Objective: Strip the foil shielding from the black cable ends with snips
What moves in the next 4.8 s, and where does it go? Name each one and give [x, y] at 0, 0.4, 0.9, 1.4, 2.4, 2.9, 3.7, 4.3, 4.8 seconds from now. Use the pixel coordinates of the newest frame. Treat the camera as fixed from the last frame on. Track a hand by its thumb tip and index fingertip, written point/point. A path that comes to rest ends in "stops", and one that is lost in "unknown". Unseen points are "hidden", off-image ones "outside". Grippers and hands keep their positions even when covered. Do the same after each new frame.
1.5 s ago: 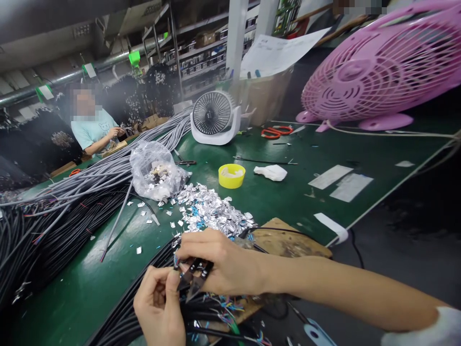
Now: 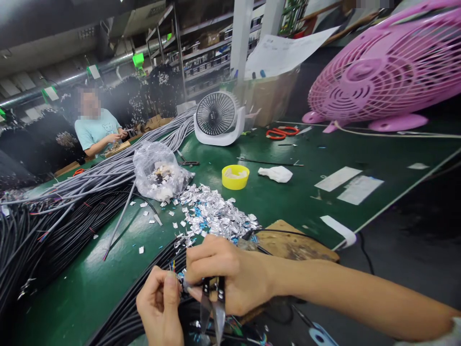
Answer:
black-handled thread snips: [213, 304] [199, 277] [206, 282] [207, 285] [203, 281] [198, 268] [202, 277] [209, 270] [210, 256]
black cable with foil-shielded end: [172, 273] [180, 278] [184, 279] [171, 275] [179, 277] [177, 275] [185, 286] [189, 287] [191, 287]
left hand: [167, 272]/[179, 295] [177, 272]/[188, 306] [183, 275]/[194, 287] [163, 272]/[181, 301] [172, 274]/[190, 302] [168, 275]/[180, 307] [184, 284]/[190, 294] [189, 286]/[194, 293] [192, 288]/[198, 296]
right hand: [191, 287]/[195, 296] [185, 274]/[177, 269] [188, 268]/[188, 276] [188, 267]/[190, 277] [186, 271]/[186, 278] [184, 268]/[176, 267] [196, 274]/[181, 281] [193, 274]/[179, 274] [197, 277]/[189, 282]

